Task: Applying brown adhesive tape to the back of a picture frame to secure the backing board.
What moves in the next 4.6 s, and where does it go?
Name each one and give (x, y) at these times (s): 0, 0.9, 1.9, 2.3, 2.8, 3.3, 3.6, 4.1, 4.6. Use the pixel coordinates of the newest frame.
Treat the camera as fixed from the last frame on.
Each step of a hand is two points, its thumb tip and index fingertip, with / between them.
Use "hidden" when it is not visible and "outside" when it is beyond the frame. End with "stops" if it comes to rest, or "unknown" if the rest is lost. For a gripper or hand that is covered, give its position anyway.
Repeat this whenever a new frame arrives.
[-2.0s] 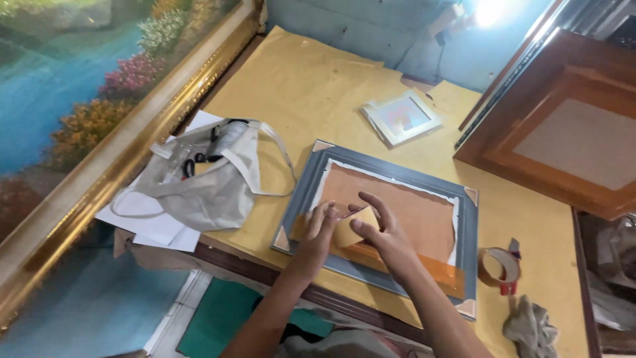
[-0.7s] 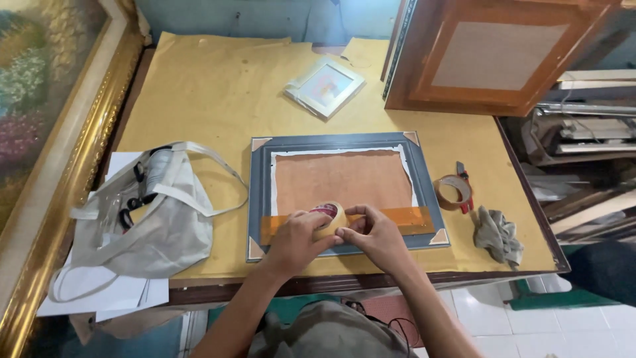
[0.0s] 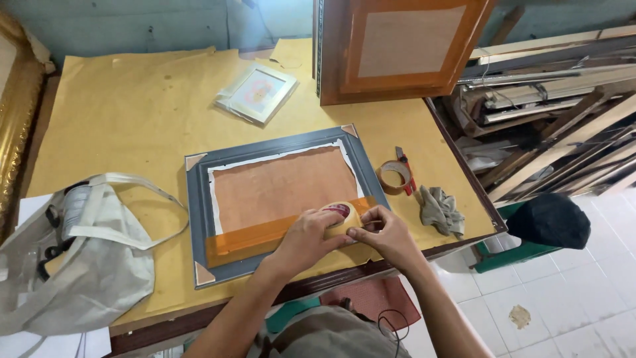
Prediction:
tan adhesive tape roll: (340, 218) (348, 233) hidden hidden hidden hidden hidden hidden (284, 245)
grey cloth rag: (441, 211) (441, 211) (441, 211) (441, 211) (441, 211) (441, 211) (441, 211) (441, 202) (428, 204)
left hand: (348, 242)/(343, 225) (361, 252)/(354, 221) (326, 257)/(319, 245) (325, 254)/(317, 244) (325, 252)/(316, 243) (321, 252)/(313, 241) (321, 252)/(313, 243) (320, 251)/(314, 243) (316, 250)/(313, 245)
right hand: (349, 231)/(361, 222) (394, 218)/(398, 207) (400, 223)/(407, 212) (400, 224)/(408, 213) (398, 224)/(408, 212) (397, 225)/(406, 212) (397, 218)/(401, 217) (418, 218)/(422, 207) (429, 214)/(427, 200)

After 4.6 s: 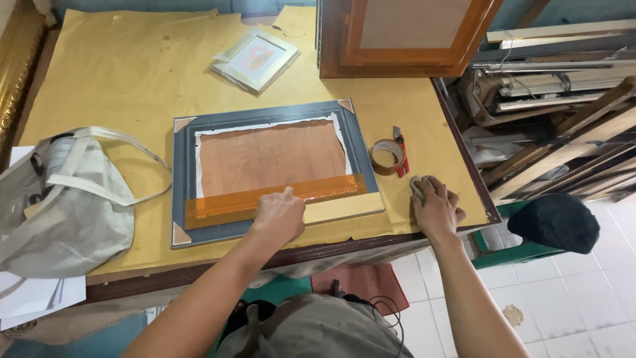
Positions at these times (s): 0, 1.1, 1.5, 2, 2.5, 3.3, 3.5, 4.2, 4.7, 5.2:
grey cloth rag: (421, 189) (418, 188) (417, 189) (329, 219) (330, 213) (344, 206) (352, 207) (358, 207) (356, 214) (361, 207)
right hand: (416, 197)/(417, 183) (416, 196)/(414, 183) (415, 197)/(413, 184) (335, 237)/(331, 212) (329, 238)/(327, 209) (339, 228)/(341, 195) (350, 224)/(353, 191) (347, 228)/(359, 194) (342, 229)/(364, 204) (358, 217)/(374, 186)

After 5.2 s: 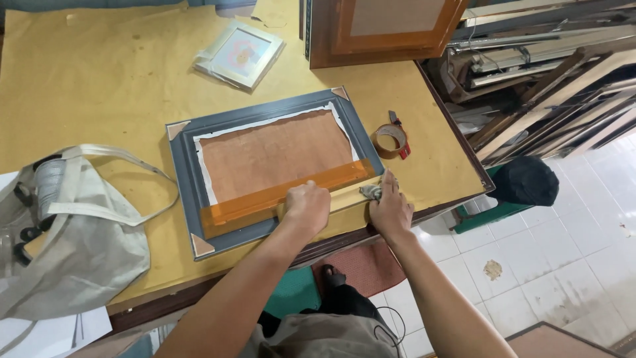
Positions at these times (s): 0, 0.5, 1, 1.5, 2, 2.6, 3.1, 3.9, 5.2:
tan adhesive tape roll: (283, 212) (284, 211) (279, 208) (189, 234) (145, 256) (122, 265) (129, 263) (125, 260) (133, 259)
grey cloth rag: (376, 192) (388, 195) (345, 192) (349, 194) (349, 193) (349, 193) (350, 194) (350, 194) (333, 201)
left hand: (316, 207)/(316, 208) (316, 207)/(316, 207) (312, 213)/(315, 206) (211, 243)/(199, 209) (170, 253)/(157, 231) (174, 249)/(179, 237) (162, 262)/(161, 225) (178, 249)/(176, 236) (181, 231)/(192, 226)
right hand: (377, 202)/(387, 171) (384, 207)/(394, 180) (345, 216)/(349, 184) (345, 218)/(352, 184) (346, 218)/(352, 184) (344, 218)/(352, 184) (344, 217)/(352, 185) (345, 217)/(353, 185) (329, 226)/(340, 190)

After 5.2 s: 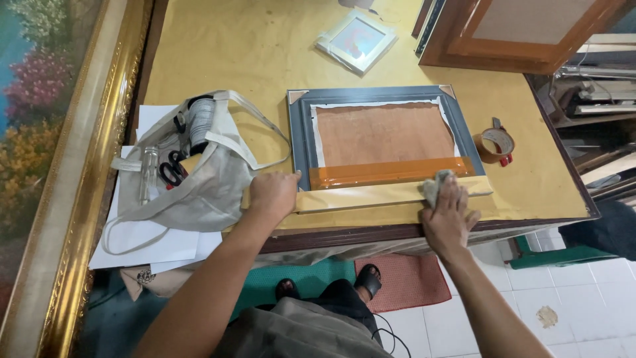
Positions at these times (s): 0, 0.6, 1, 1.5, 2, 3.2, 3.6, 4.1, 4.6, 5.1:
tan adhesive tape roll: (248, 199) (248, 196) (249, 199) (255, 203) (256, 204) (265, 196) (244, 200) (247, 200) (248, 201) (253, 200)
grey cloth rag: (436, 188) (363, 205) (396, 201) (402, 198) (347, 196) (398, 184) (398, 185) (398, 184) (398, 184) (346, 207)
left hand: (292, 184)/(298, 183) (300, 178)/(294, 189) (299, 182)/(293, 189) (289, 193)/(301, 179) (301, 182)/(300, 184) (300, 194)/(289, 169) (291, 199)/(286, 179) (288, 196)/(287, 183) (289, 192)/(297, 173) (292, 185)/(304, 176)
right hand: (428, 212)/(445, 179) (371, 228)/(366, 195) (399, 215)/(398, 198) (407, 211)/(402, 194) (359, 212)/(351, 186) (402, 204)/(399, 176) (403, 204)/(400, 175) (403, 204)/(400, 176) (403, 205)/(400, 176) (353, 228)/(345, 196)

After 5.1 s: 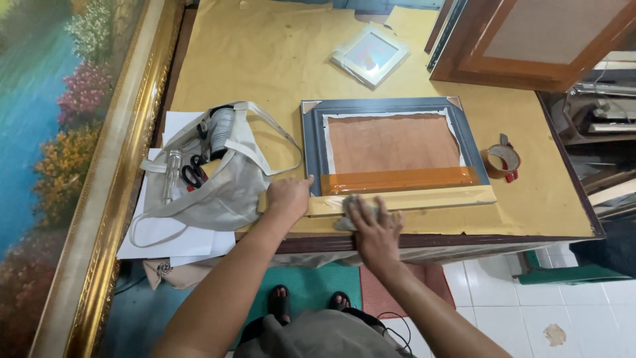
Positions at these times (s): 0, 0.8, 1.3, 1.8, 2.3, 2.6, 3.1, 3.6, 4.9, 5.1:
grey cloth rag: (351, 213) (361, 209) (411, 202) (332, 208) (374, 206) (310, 208) (308, 209) (338, 222) (398, 202) (360, 206)
left hand: (301, 190)/(313, 182) (313, 182)/(305, 194) (308, 187)/(303, 192) (311, 182)/(305, 190) (309, 185)/(303, 192) (308, 186)/(303, 192) (311, 178)/(305, 190) (308, 186)/(305, 193) (309, 179)/(303, 190) (311, 181)/(303, 191)
right hand: (357, 233)/(350, 203) (369, 224)/(362, 202) (411, 219)/(412, 193) (341, 227)/(333, 196) (375, 224)/(375, 193) (316, 226)/(307, 200) (318, 223)/(304, 203) (346, 240)/(334, 214) (396, 219)/(397, 193) (365, 225)/(362, 194)

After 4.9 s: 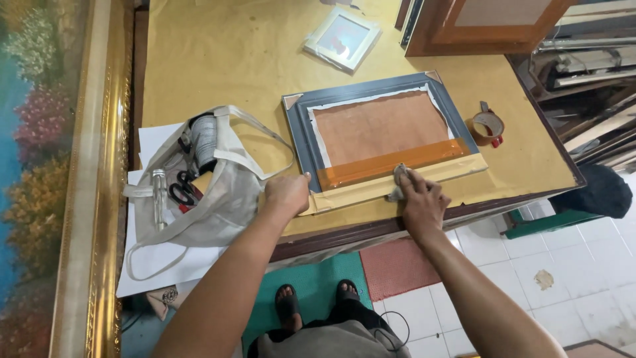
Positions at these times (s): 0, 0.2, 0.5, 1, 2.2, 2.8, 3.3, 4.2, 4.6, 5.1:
tan adhesive tape roll: (263, 201) (264, 202) (265, 201) (266, 199) (265, 199) (265, 198) (262, 200) (260, 197) (267, 193) (295, 207)
grey cloth rag: (399, 184) (364, 194) (351, 196) (409, 182) (341, 207) (371, 200) (315, 221) (354, 197) (343, 197) (434, 179)
left hand: (310, 176)/(304, 188) (312, 177)/(304, 189) (307, 193)/(304, 188) (302, 199)/(309, 181) (303, 201)/(309, 184) (306, 188)/(308, 185) (303, 187)/(303, 189) (307, 177)/(301, 188) (308, 180)/(305, 184) (395, 201)/(391, 168)
right hand: (400, 201)/(397, 175) (371, 212)/(364, 182) (361, 214)/(350, 186) (412, 199)/(410, 172) (352, 227)/(342, 196) (371, 219)/(369, 188) (326, 232)/(307, 209) (357, 214)/(354, 189) (346, 213)/(345, 186) (435, 195)/(434, 169)

